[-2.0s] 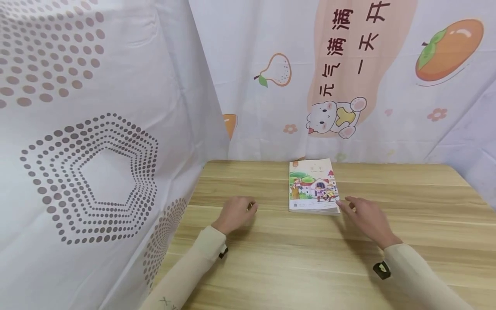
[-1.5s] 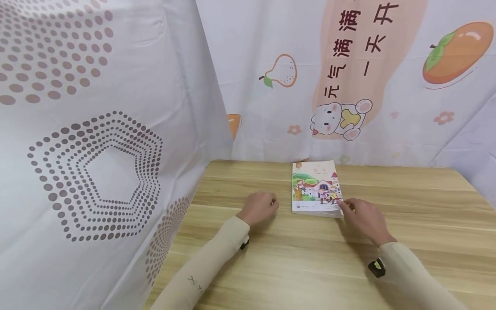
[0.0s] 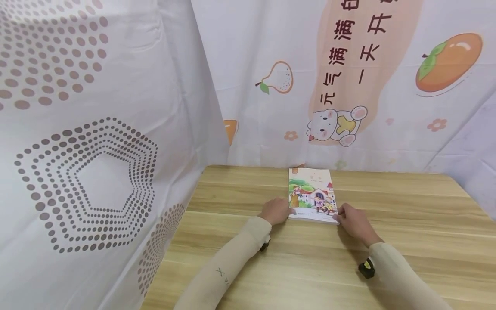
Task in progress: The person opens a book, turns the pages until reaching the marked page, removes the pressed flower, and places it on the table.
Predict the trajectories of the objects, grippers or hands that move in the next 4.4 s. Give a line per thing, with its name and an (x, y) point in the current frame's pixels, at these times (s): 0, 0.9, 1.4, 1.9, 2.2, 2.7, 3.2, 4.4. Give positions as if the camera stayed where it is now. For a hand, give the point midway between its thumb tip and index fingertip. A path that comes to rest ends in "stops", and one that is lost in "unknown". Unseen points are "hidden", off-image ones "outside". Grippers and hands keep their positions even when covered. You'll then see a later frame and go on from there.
illustrated paperback book: (312, 195) (294, 207) (292, 210) (291, 209) (291, 209) (290, 209) (290, 209) (273, 207)
left hand: (289, 215) (270, 231) (267, 235) (274, 228) (282, 236) (284, 236) (283, 215) (273, 237)
right hand: (338, 219) (320, 235) (316, 237) (312, 238) (315, 237) (317, 235) (307, 215) (313, 236)

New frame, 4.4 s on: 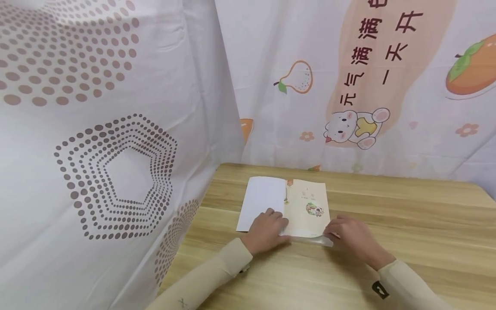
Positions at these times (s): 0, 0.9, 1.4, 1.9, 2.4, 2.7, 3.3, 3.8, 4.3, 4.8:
left hand: (286, 237) (286, 209) (285, 221) (282, 230) (290, 234) (293, 235) (289, 217) (290, 218) (282, 227) (292, 231)
right hand: (327, 239) (325, 229) (324, 243) (326, 240) (327, 240) (325, 237) (328, 223) (325, 242) (328, 243) (328, 239)

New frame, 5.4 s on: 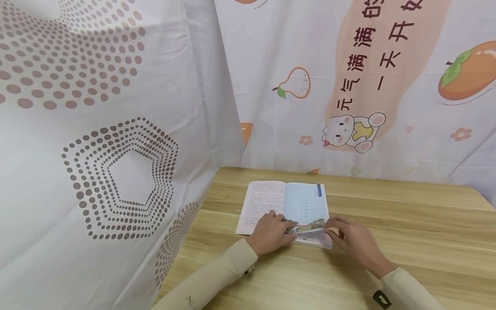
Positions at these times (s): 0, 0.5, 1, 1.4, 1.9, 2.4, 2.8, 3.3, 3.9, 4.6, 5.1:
left hand: (294, 232) (288, 214) (282, 228) (283, 228) (290, 237) (289, 236) (282, 221) (281, 229) (287, 236) (288, 235) (275, 233)
right hand: (325, 233) (325, 236) (325, 247) (325, 244) (325, 243) (325, 233) (324, 234) (326, 246) (326, 242) (325, 231) (323, 241)

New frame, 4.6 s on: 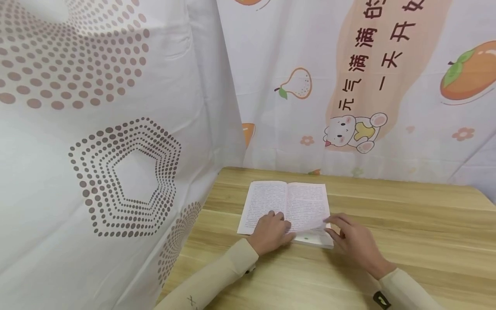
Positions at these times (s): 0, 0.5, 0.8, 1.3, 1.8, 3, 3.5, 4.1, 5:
left hand: (290, 234) (277, 232) (277, 229) (284, 228) (294, 236) (286, 212) (285, 218) (285, 232) (288, 230)
right hand: (326, 230) (324, 240) (326, 246) (325, 243) (326, 243) (325, 242) (328, 244) (328, 244) (327, 224)

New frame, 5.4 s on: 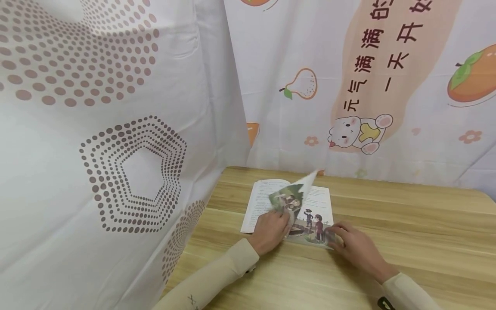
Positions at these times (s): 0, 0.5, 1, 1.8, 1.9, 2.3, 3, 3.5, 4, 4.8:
left hand: (288, 224) (286, 228) (292, 232) (296, 238) (295, 237) (287, 226) (285, 229) (288, 230) (296, 238) (284, 228)
right hand: (328, 239) (329, 246) (329, 244) (328, 236) (328, 234) (331, 229) (330, 247) (329, 243) stops

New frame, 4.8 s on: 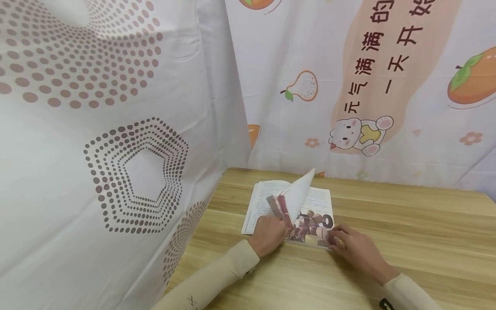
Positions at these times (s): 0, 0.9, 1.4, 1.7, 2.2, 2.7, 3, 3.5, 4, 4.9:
left hand: (285, 229) (291, 232) (297, 240) (296, 242) (285, 233) (279, 234) (276, 235) (286, 232) (296, 240) (288, 229)
right hand: (330, 244) (333, 245) (334, 245) (331, 240) (333, 232) (332, 248) (333, 250) (335, 246) (334, 244) (334, 240)

